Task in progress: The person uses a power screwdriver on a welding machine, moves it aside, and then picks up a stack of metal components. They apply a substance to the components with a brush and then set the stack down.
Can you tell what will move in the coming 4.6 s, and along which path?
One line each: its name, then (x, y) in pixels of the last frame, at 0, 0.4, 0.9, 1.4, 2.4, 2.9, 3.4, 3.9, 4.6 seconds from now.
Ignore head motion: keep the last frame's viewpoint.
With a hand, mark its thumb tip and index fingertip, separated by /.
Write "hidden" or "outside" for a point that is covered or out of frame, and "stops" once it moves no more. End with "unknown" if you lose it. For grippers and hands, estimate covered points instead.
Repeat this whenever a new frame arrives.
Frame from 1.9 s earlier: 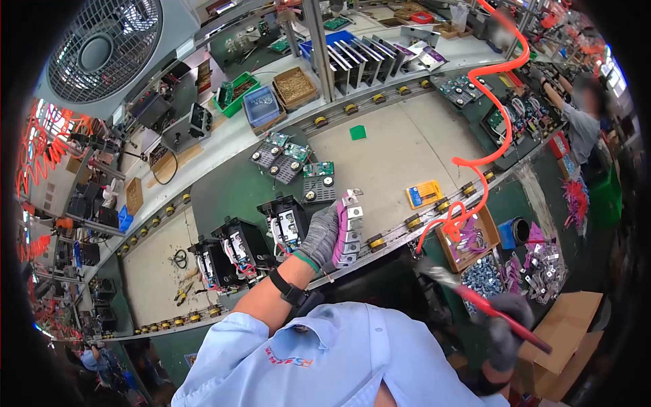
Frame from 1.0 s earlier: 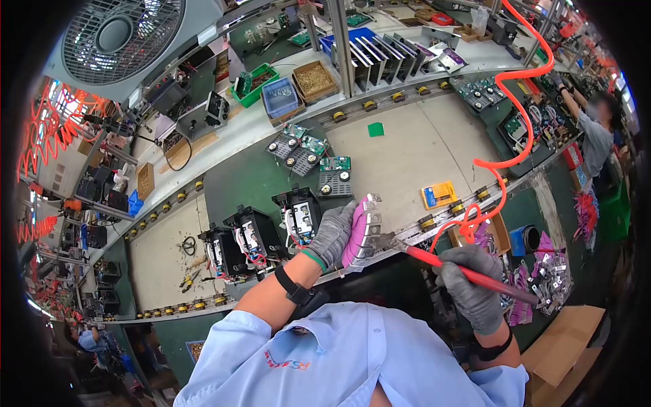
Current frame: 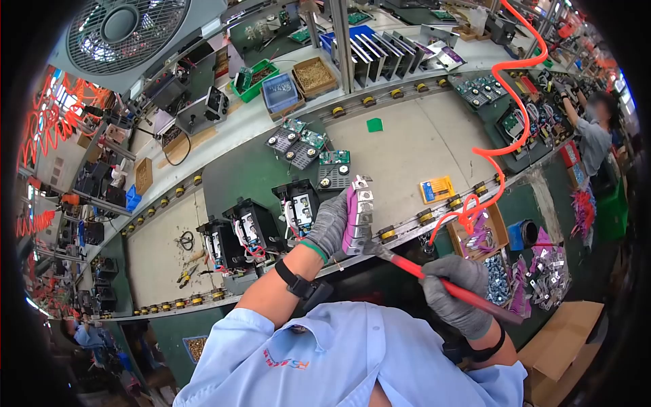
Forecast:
wide red-handled brush: (437, 282) (432, 286) (444, 271) (414, 269) (410, 285) (431, 263) (409, 294) (421, 283) (540, 342)
small stack of purple-sleeved metal strips: (358, 216) (358, 211) (356, 204) (358, 199) (354, 201) (354, 202) (354, 201) (353, 203) (434, 263)
left hand: (350, 184)/(357, 194) (352, 182)/(360, 194) (350, 181)/(358, 189) (354, 180)/(359, 186) (347, 180)/(355, 187) (343, 177)/(351, 189) (350, 183)/(356, 192) (346, 184)/(355, 196) (449, 244)/(451, 257)
right hand: (423, 286)/(427, 275) (425, 289)/(425, 281) (432, 266)/(435, 260) (408, 266)/(411, 280) (401, 294)/(402, 293) (420, 269)/(422, 275) (401, 301)/(406, 302) (415, 294)/(418, 301) (531, 349)/(542, 336)

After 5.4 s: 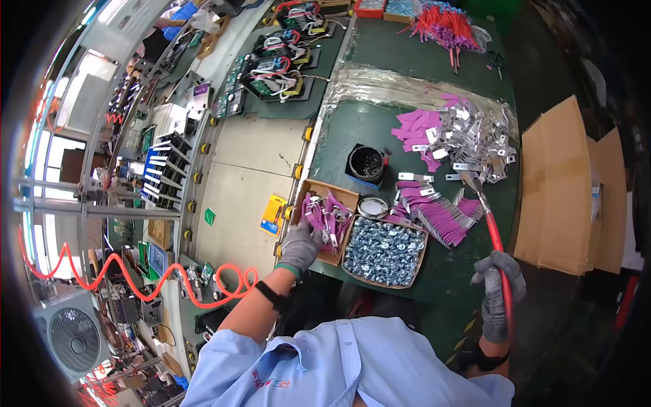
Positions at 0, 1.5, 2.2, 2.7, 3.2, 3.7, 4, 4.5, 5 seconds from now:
wide red-handled brush: (498, 249) (502, 272) (494, 230) (407, 184) (370, 184) stops
thick stack of purple-sleeved metal strips: (407, 211) (451, 200) (386, 245) (277, 303) (241, 328) (221, 366) (245, 352) (238, 372) (221, 371)
left hand: (319, 231)/(313, 232) (421, 211)/(420, 197) (386, 254)/(393, 232) (321, 303)/(325, 287) (296, 313)/(298, 298) (299, 322)/(294, 303) (324, 313)/(328, 299) (314, 328)/(324, 316) (271, 326)/(282, 312)
right hand: (491, 271)/(493, 255) (490, 281)/(492, 270) (466, 254)/(475, 223) (394, 192)/(391, 181) (351, 242)/(353, 217) (310, 337)/(311, 323) (312, 320)/(319, 298) (320, 331)/(323, 312) (301, 330)/(298, 308)

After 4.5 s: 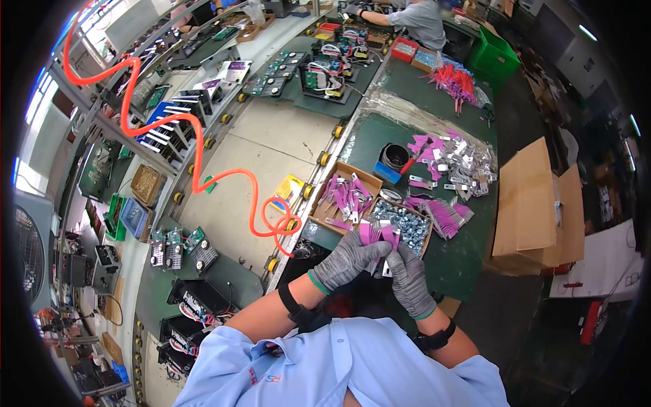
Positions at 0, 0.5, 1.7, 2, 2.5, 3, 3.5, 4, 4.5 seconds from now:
thick stack of purple-sleeved metal strips: (379, 240) (339, 250) (350, 278) (356, 260) (328, 271) (327, 264) (321, 266) (249, 302) (172, 348)
left hand: (390, 246)/(392, 242) (343, 248)/(351, 237) (361, 299)/(363, 290) (352, 279)/(354, 260) (332, 285)/(324, 262) (319, 247)/(315, 252) (319, 238)/(328, 251) (251, 284)/(259, 282) (167, 336)/(175, 330)
right hand: (392, 252)/(385, 243) (356, 268)/(366, 236) (372, 256)/(361, 244) (347, 260)/(355, 240) (330, 247)/(326, 254) (338, 237)/(330, 251) (335, 253)/(327, 255) (239, 287)/(242, 297) (151, 358)/(166, 355)

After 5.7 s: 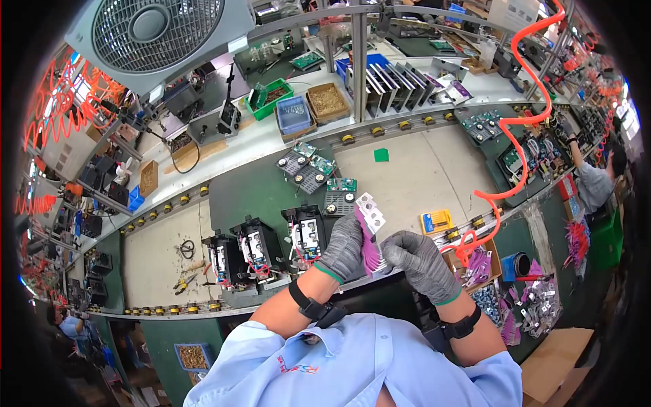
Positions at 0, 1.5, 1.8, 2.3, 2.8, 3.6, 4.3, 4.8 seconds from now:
thick stack of purple-sleeved metal strips: (370, 234) (369, 237) (370, 235) (376, 223) (386, 206) (342, 231) (339, 215) (369, 208)
left hand: (359, 208)/(365, 206) (359, 211)/(367, 212) (358, 209)/(366, 210) (366, 196)/(373, 201) (375, 180)/(382, 186) (329, 210)/(337, 209) (330, 186)/(344, 186) (351, 175)/(360, 176)
right hand: (389, 248)/(383, 251) (382, 250)/(377, 259) (385, 258)/(379, 263) (396, 250)/(389, 256) (402, 243)/(395, 245) (350, 239)/(347, 248) (361, 228)/(350, 227) (401, 223)/(383, 224)

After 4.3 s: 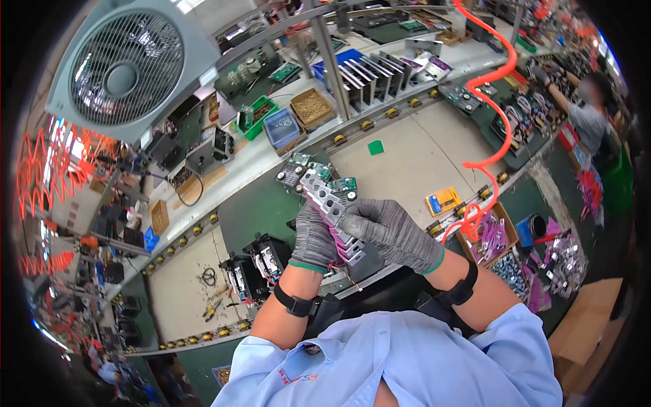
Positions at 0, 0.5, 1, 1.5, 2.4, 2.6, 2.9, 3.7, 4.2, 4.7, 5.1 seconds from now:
wide red-handled brush: (546, 237) (546, 237) (546, 237) (546, 237) (546, 237) (546, 237) (546, 237) (546, 237) (565, 240) (567, 260) (547, 247)
thick stack of purple-sleeved metal strips: (333, 216) (360, 203) (341, 199) (337, 215) (356, 219) (362, 220) (371, 224) (363, 248) (366, 244) (380, 246) (378, 251)
left hand: (323, 189)/(336, 187) (339, 174)/(348, 173) (318, 170)/(331, 168) (318, 184)/(335, 179) (343, 187)/(353, 191) (346, 188)/(358, 192) (352, 190)/(362, 194) (363, 219)/(365, 223) (371, 219)/(374, 226) (390, 215)/(390, 231) (385, 221)/(386, 236)
right hand: (347, 224)/(340, 225) (387, 211)/(372, 216) (369, 238)/(361, 241) (377, 246)/(363, 254) (379, 249)/(373, 252) (388, 248)/(380, 250) (388, 241)/(382, 245) (508, 272)/(510, 270) (552, 251)/(560, 235) (565, 251)/(565, 245) (542, 239)/(544, 231)

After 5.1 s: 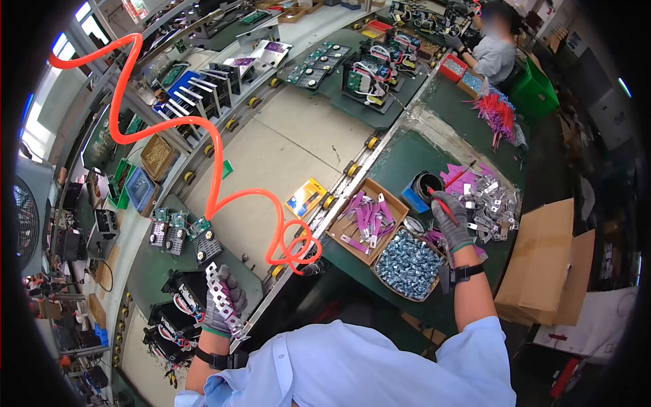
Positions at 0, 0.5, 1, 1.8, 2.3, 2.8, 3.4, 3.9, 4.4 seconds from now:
wide red-handled brush: (447, 211) (440, 212) (456, 257) (209, 323) (199, 335) (197, 340) (202, 351) (200, 358) (202, 350)
thick stack of purple-sleeved metal strips: (225, 300) (219, 305) (223, 301) (211, 321) (200, 327) (206, 329) (200, 332) (203, 327) (206, 327)
left hand: (222, 266)/(226, 283) (213, 272)/(219, 289) (212, 274)/(214, 278) (196, 282)/(207, 296) (186, 287)/(197, 300) (190, 290)/(199, 303) (184, 292)/(193, 309) (186, 288)/(198, 303) (189, 291)/(201, 306)
right hand: (435, 204)/(435, 194) (435, 208)/(437, 195) (457, 257)/(461, 236) (227, 312)/(229, 305) (216, 322)/(219, 318) (216, 326)/(221, 323) (221, 338)/(224, 339) (221, 345)/(222, 343) (220, 338)/(226, 335)

